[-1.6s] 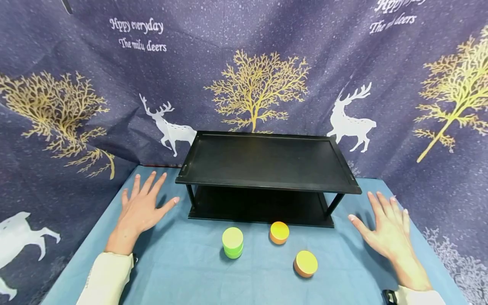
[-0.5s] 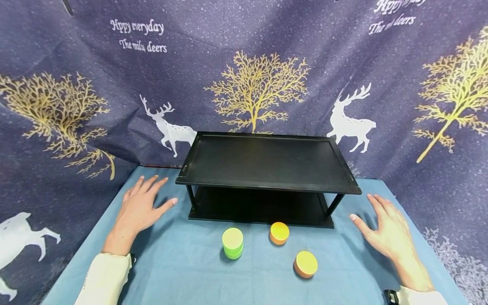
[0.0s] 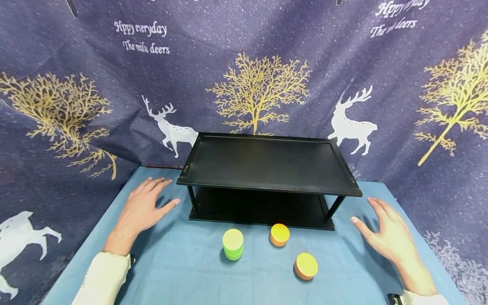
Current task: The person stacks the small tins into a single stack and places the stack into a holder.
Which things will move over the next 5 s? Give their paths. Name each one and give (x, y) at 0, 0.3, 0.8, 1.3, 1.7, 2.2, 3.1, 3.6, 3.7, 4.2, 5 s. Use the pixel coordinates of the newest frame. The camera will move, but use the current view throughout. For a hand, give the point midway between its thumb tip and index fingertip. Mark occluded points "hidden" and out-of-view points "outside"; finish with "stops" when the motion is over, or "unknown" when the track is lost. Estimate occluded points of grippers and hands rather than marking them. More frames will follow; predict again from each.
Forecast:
left hand: (172, 191) (173, 193) (176, 197) (186, 207) (193, 214) (202, 219) (218, 230) (226, 234) (228, 235) (232, 241) (235, 244)
right hand: (362, 209) (363, 211) (357, 216) (348, 219) (341, 222) (332, 226) (320, 234) (311, 239) (310, 239) (305, 255) (301, 268)

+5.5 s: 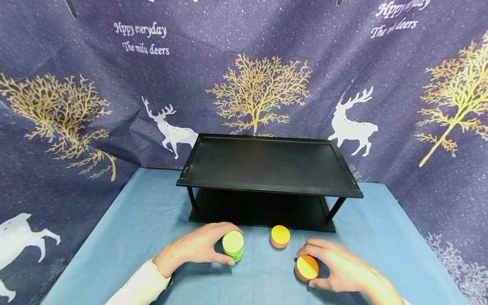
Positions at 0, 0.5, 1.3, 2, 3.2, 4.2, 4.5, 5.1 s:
small orange tin: (307, 269) (307, 267) (305, 260) (297, 253) (285, 245) (277, 241) (273, 240) (270, 239)
right hand: (302, 273) (302, 271) (299, 264) (292, 257) (282, 250) (273, 245) (270, 243) (265, 242)

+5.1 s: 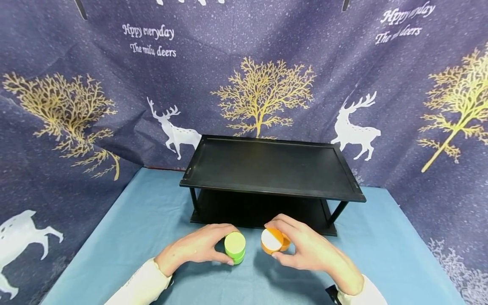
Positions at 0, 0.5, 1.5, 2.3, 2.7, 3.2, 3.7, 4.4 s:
small orange tin: (272, 241) (269, 239) (259, 235) (253, 235) (249, 234) (244, 234) (242, 233) (236, 237)
right hand: (268, 244) (263, 242) (254, 237) (248, 238) (244, 237) (240, 237) (237, 234) (232, 238)

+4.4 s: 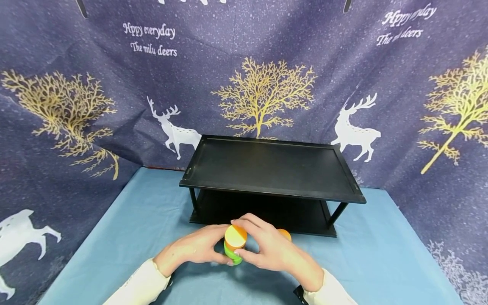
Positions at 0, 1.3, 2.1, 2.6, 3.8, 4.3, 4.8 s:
right hand: (232, 239) (232, 238) (248, 235) (256, 233) (271, 236) (273, 242) (277, 245)

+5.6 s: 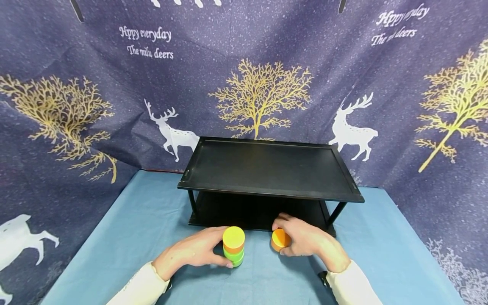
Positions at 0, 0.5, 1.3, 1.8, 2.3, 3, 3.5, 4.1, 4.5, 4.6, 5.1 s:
small orange tin: (281, 240) (280, 239) (278, 235) (276, 233) (274, 230) (272, 229) (270, 226) (269, 223) (267, 222) (266, 222) (262, 222)
right hand: (277, 246) (276, 244) (274, 240) (272, 237) (270, 235) (267, 232) (267, 229) (264, 225) (263, 224) stops

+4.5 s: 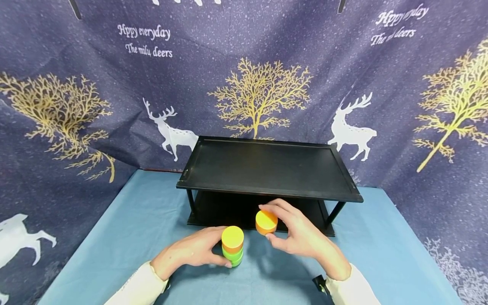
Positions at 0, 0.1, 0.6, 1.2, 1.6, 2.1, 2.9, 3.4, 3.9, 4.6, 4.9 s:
small orange tin: (266, 222) (266, 221) (262, 221) (257, 221) (253, 222) (247, 224) (238, 227) (234, 229) stops
right hand: (262, 224) (261, 223) (258, 223) (253, 224) (249, 224) (244, 226) (236, 229) (232, 232) stops

